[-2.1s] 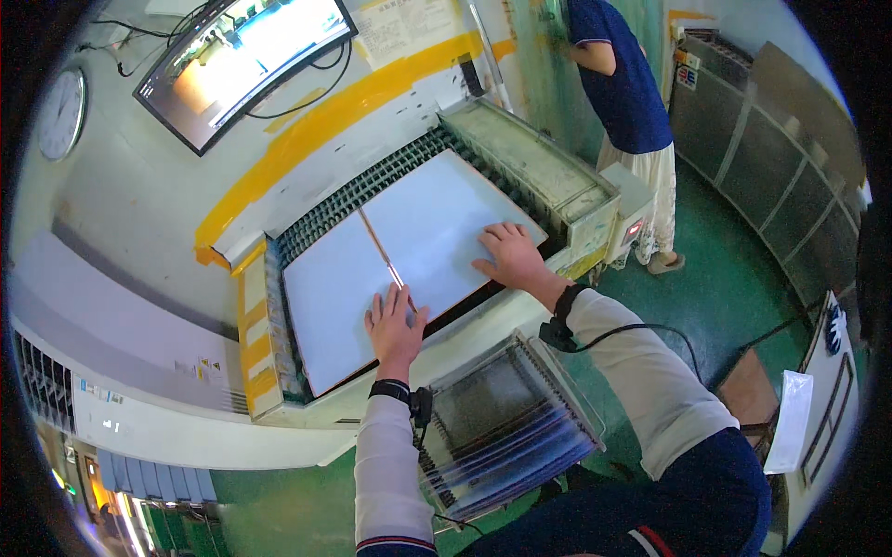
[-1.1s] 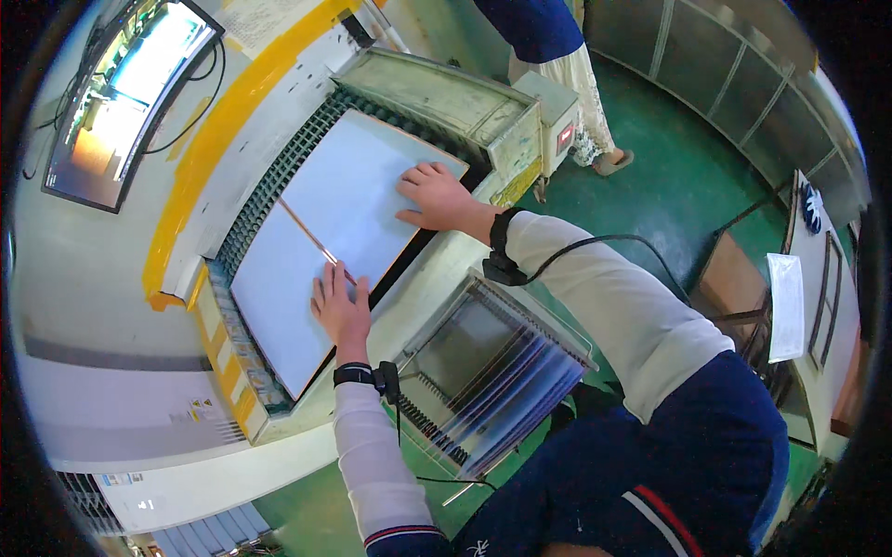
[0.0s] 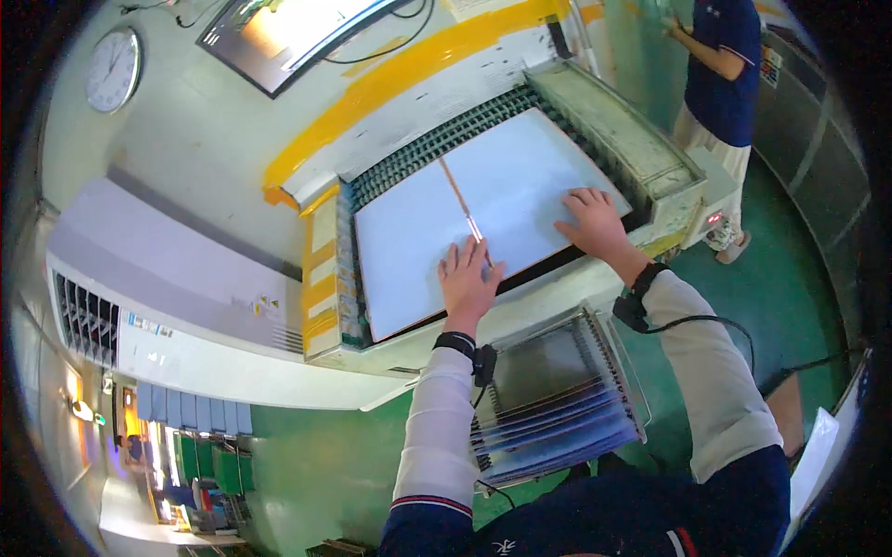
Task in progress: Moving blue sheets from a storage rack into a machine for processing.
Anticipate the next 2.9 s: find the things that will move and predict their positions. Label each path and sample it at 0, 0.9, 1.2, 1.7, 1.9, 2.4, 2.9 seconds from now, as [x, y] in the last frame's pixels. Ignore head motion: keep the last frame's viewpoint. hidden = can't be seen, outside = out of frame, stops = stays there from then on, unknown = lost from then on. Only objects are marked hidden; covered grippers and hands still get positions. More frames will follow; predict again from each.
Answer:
light blue sheet with copper edges: [414, 246] [412, 244] [412, 245] [413, 244] [412, 244] [414, 240] [426, 227]

